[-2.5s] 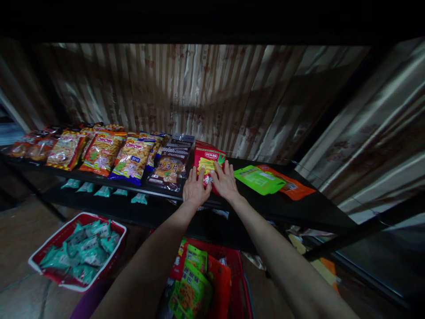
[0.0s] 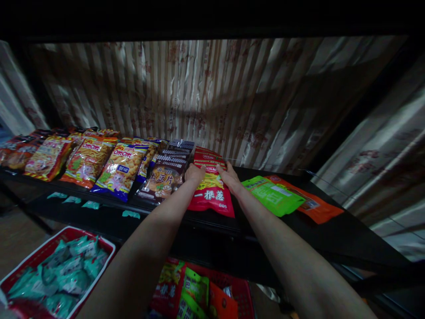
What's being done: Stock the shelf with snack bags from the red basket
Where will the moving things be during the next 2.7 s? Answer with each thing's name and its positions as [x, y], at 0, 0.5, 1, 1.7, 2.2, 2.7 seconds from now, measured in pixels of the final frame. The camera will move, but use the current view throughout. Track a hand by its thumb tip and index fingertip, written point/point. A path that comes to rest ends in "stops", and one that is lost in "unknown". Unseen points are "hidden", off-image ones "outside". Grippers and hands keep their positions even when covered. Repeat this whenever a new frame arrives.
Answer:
left hand: [204, 173]/[195, 173] [202, 171]/[196, 165] [206, 209]/[211, 198] [210, 216]/[204, 194] [208, 216]/[203, 194] [207, 215]/[200, 192]
right hand: [218, 170]/[229, 168] [216, 230]/[216, 215] [217, 230]/[208, 226] [217, 217]/[213, 208] [210, 204]/[212, 190] [210, 204]/[212, 189]

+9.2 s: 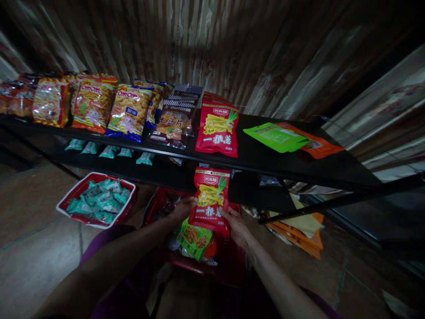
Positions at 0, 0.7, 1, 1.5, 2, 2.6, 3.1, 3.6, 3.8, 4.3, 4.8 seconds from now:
red snack bag with yellow fries picture: [211, 200] [211, 198] [209, 198] [204, 192] [205, 193] [204, 192] [204, 192] [201, 190] [200, 189] [200, 191] [211, 207]
right hand: [218, 216]/[218, 214] [220, 214]/[219, 212] [218, 214]/[218, 213] [217, 220]/[217, 217] [212, 226]/[215, 227] [212, 224]/[213, 225] [210, 224]/[215, 225] [212, 222]/[216, 223] [216, 220]/[218, 220] [218, 220]/[219, 218] [226, 209]/[223, 208]

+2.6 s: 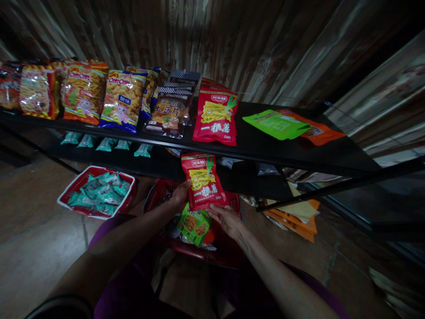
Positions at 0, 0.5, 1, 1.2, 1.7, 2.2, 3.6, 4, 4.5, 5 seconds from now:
red snack bag with yellow fries picture: [203, 182] [203, 182] [200, 180] [198, 179] [199, 181] [210, 196] [209, 205] [206, 202] [200, 193] [201, 194]
right hand: [211, 213]/[212, 213] [209, 213]/[214, 213] [211, 211]/[215, 212] [215, 208]/[217, 209] [217, 209]/[218, 207] [225, 198]/[222, 197] [220, 198]/[219, 200] [219, 199]/[218, 201] [217, 205]/[215, 202] [218, 204]/[217, 201]

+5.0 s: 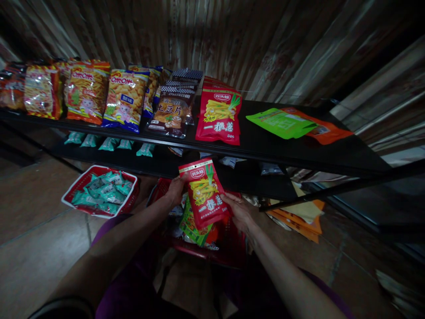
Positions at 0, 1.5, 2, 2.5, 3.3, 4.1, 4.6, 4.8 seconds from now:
red snack bag with yellow fries picture: [204, 193] [202, 188] [210, 204] [211, 203] [215, 200] [209, 190] stops
right hand: [221, 203]/[220, 201] [202, 222]/[193, 216] [227, 194]/[223, 192] [223, 196]/[223, 194] [228, 192]/[230, 192] [222, 195]/[224, 191] stops

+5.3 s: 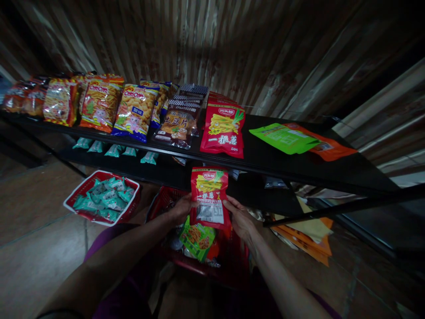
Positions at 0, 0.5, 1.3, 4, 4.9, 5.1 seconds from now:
red snack bag with yellow fries picture: [209, 197] [207, 193] [210, 194] [228, 204] [230, 133] [230, 136]
left hand: [204, 212]/[204, 204] [202, 209]/[202, 200] [204, 219]/[209, 203] [204, 190]/[205, 186] [217, 133]/[218, 134] [217, 135]/[218, 138]
right hand: [223, 209]/[225, 204] [222, 212]/[223, 207] [225, 212]/[226, 208] [238, 209]/[227, 208] [240, 132]/[236, 133] [238, 135]/[236, 137]

